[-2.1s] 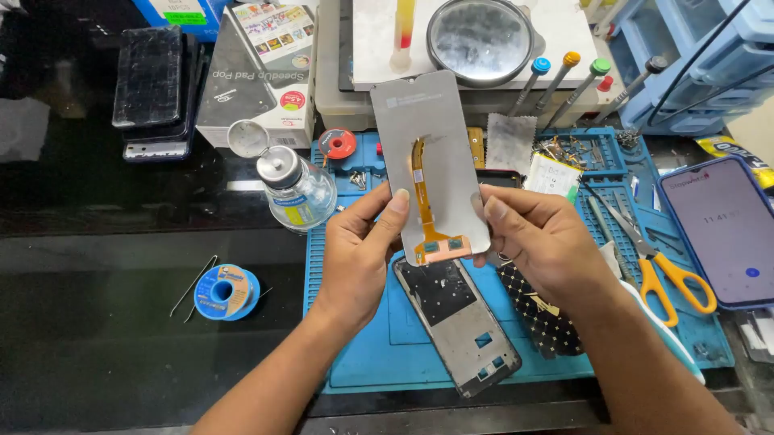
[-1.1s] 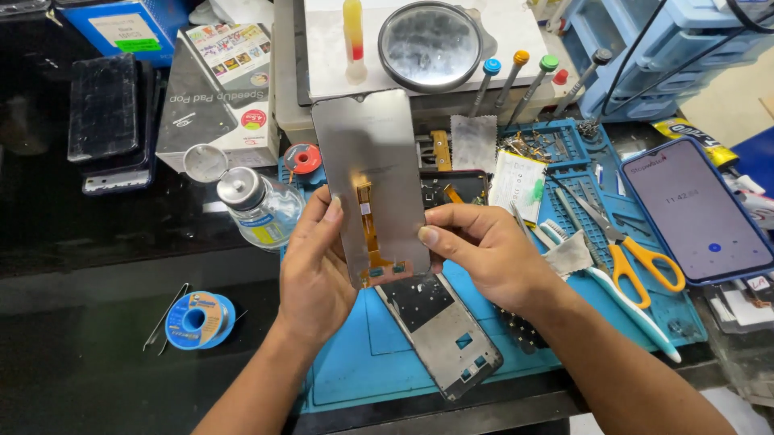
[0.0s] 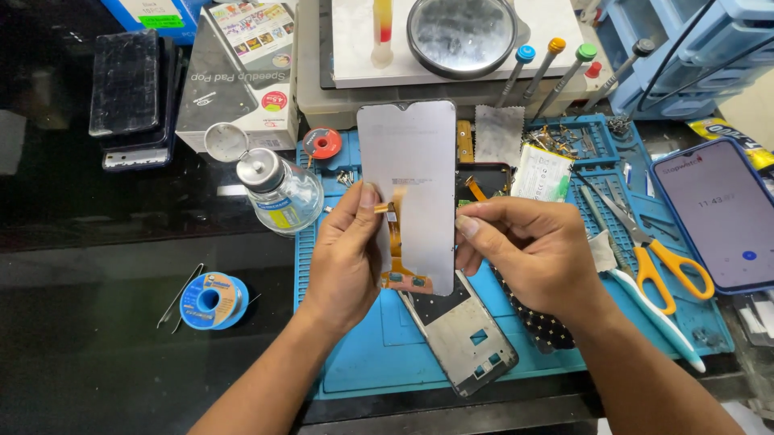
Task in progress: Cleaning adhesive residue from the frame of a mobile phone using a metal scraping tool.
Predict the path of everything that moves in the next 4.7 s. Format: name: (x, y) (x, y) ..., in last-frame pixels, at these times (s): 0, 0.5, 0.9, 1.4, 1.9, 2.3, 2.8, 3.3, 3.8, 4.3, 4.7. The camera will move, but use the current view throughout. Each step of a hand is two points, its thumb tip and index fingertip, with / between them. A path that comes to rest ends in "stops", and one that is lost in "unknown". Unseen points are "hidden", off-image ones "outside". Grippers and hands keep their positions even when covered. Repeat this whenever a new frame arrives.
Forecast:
phone display panel with orange flex cable: (409, 197) (415, 198) (420, 202) (438, 215) (429, 206) (435, 204) (442, 197) (443, 203) (432, 204) (424, 203) (398, 186)
left hand: (369, 196)/(397, 186) (376, 196)/(405, 176) (381, 195)/(410, 172) (397, 201)/(429, 192) (389, 199)/(421, 196) (394, 202)/(425, 187) (408, 218)/(426, 225) (404, 212)/(432, 203) (394, 201)/(423, 185) (385, 198)/(412, 176) (358, 186)/(388, 173)
right hand: (467, 228)/(454, 219) (474, 227)/(464, 223) (479, 223)/(467, 224) (499, 197)/(481, 195) (492, 197)/(475, 201) (486, 200)/(475, 199) (483, 199)/(481, 194) (490, 200)/(486, 203) (494, 205)/(487, 206) (481, 214)/(476, 215) (607, 187)/(597, 184)

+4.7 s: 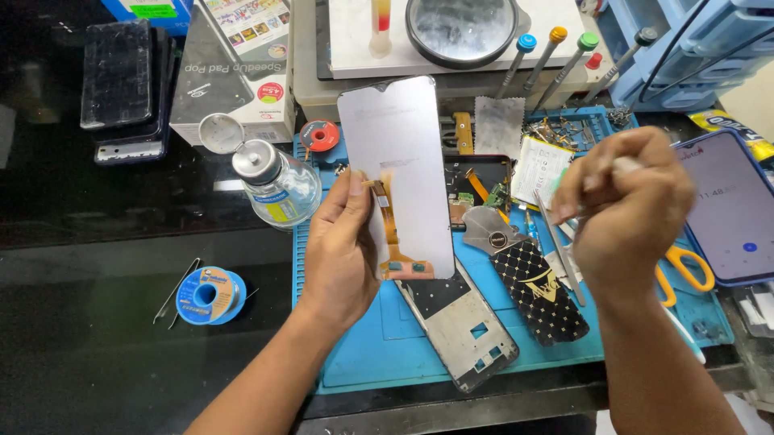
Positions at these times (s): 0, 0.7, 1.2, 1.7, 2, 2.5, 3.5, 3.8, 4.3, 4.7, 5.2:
phone display panel with orange flex cable: (398, 179) (439, 192) (447, 197) (446, 201) (433, 217) (431, 222) (425, 238) stops
left hand: (357, 179)/(387, 166) (401, 203)/(430, 173) (414, 216)/(439, 189) (418, 219)/(442, 189) (395, 205)/(390, 159) (342, 175)/(364, 177) (410, 214)/(380, 181) (413, 216)/(381, 183) (411, 217)/(382, 187) (412, 213)/(383, 189) (414, 213)/(375, 190)
right hand: (610, 179)/(600, 176) (472, 215)/(466, 160) (472, 221)/(463, 195) (474, 224)/(459, 200) (463, 236)/(453, 215) (463, 234)/(453, 220) (461, 251)/(449, 235) stops

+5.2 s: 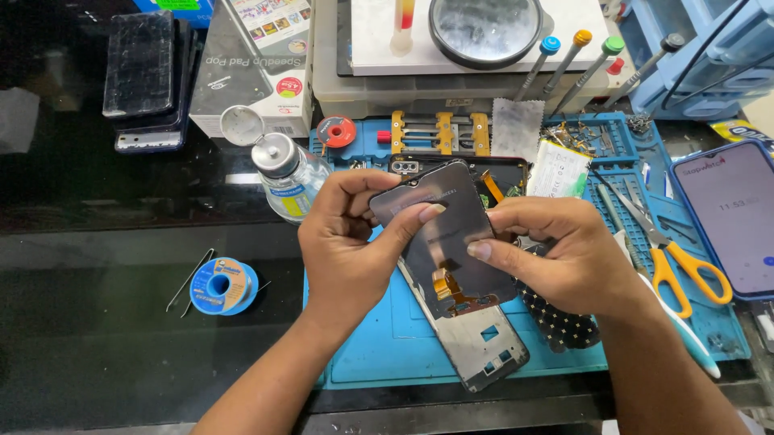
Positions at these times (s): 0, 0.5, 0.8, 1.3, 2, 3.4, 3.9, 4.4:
phone display panel with orange flex cable: (444, 237) (490, 181) (496, 178) (494, 181) (499, 172) (480, 183) (485, 180) (486, 178)
left hand: (433, 211)/(395, 187) (461, 236)/(443, 177) (464, 240)/(451, 195) (466, 237)/(456, 197) (455, 232)/(462, 192) (424, 205)/(443, 197) (428, 210)/(440, 203) (421, 205)/(434, 202)
right hand: (477, 252)/(465, 236) (525, 180)/(513, 162) (535, 175)/(516, 149) (532, 172)/(512, 154) (528, 170)/(508, 168) (508, 189)/(491, 171) (507, 191)/(501, 164) (508, 191)/(502, 164)

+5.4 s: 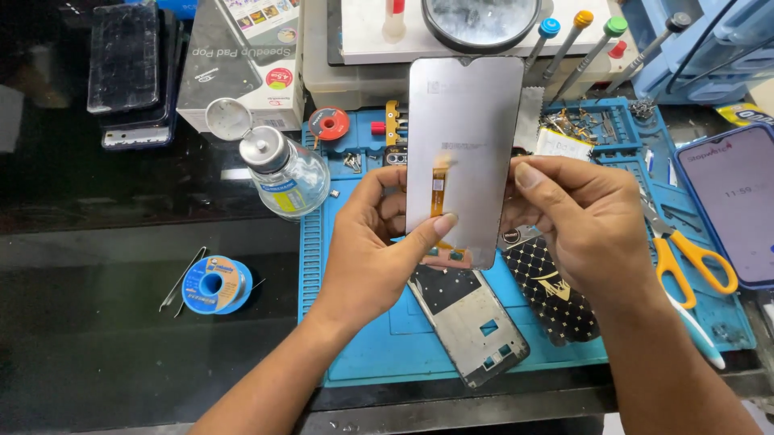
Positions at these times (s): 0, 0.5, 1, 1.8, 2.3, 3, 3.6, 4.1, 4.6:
phone display panel with orange flex cable: (462, 163) (453, 170) (450, 165) (445, 161) (455, 166) (452, 166) (384, 141) (382, 138) (401, 139)
left hand: (450, 222)/(428, 182) (459, 225)/(419, 177) (453, 222)/(413, 178) (437, 219)/(405, 176) (441, 225)/(413, 181) (459, 220)/(415, 179) (411, 186)/(367, 154) (412, 185)/(367, 154) (428, 198)/(379, 161)
right hand: (522, 174)/(503, 161) (502, 190)/(491, 181) (497, 186)/(487, 179) (493, 184)/(483, 175) (494, 185)/(487, 185) (509, 185)/(496, 189) (534, 207)/(513, 224) (429, 327)/(431, 318) (468, 220)/(459, 215)

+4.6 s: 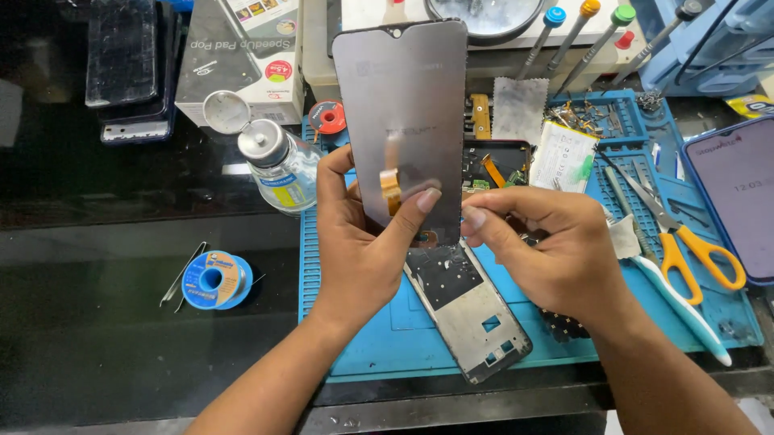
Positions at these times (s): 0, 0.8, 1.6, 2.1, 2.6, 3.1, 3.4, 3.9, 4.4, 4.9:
phone display panel with orange flex cable: (404, 135) (406, 134) (378, 131) (401, 184) (383, 143) (311, 289) (299, 288) (301, 291) (298, 289) (285, 302)
thin metal scraping tool: (574, 238) (574, 238) (574, 238) (574, 238) (574, 238) (574, 238) (574, 238) (574, 238) (563, 223) (583, 229)
left hand: (431, 196)/(381, 157) (433, 199)/(378, 157) (420, 205)/(396, 139) (340, 159)/(456, 161) (403, 191)/(371, 125) (345, 306)/(269, 261) (340, 302)/(266, 264) (336, 302)/(265, 259) (344, 317)/(266, 273) (420, 316)/(373, 253)
right hand: (472, 218)/(463, 213) (478, 215)/(473, 215) (431, 260)/(436, 215) (502, 206)/(501, 224) (494, 174)/(489, 171) (410, 311)/(429, 209) (408, 315)/(417, 217) (539, 254)/(554, 207) (560, 228)/(563, 196) (580, 236)/(575, 204)

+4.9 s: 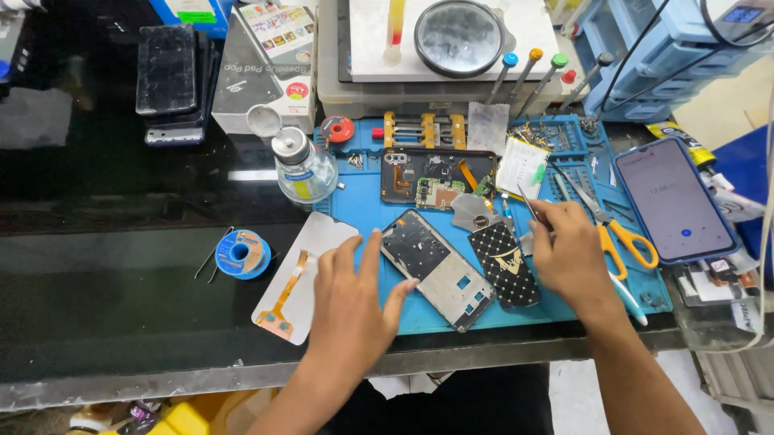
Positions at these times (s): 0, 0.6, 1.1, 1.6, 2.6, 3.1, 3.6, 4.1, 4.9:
black and silver phone frame: (437, 269) (431, 268) (412, 255) (419, 260) (418, 260) (412, 256) (404, 266) stops
thin metal scraping tool: (538, 220) (571, 303) (540, 309) (539, 314) (532, 307) (530, 318) (530, 323) (515, 346) (503, 347)
left hand: (411, 281)/(376, 232) (440, 278)/(391, 210) (413, 258)/(350, 209) (407, 249)/(365, 211) (406, 255)/(367, 217) (409, 247)/(359, 212) (396, 251)/(342, 210) (397, 252)/(347, 212) (395, 252)/(354, 215)
right hand: (536, 225)/(532, 200) (535, 294)/(537, 248) (502, 302)/(504, 286) (501, 300)/(507, 292) (493, 284)/(500, 288) (487, 294)/(488, 292) (487, 298)/(487, 295) (477, 326)/(475, 327) (465, 318)/(461, 320)

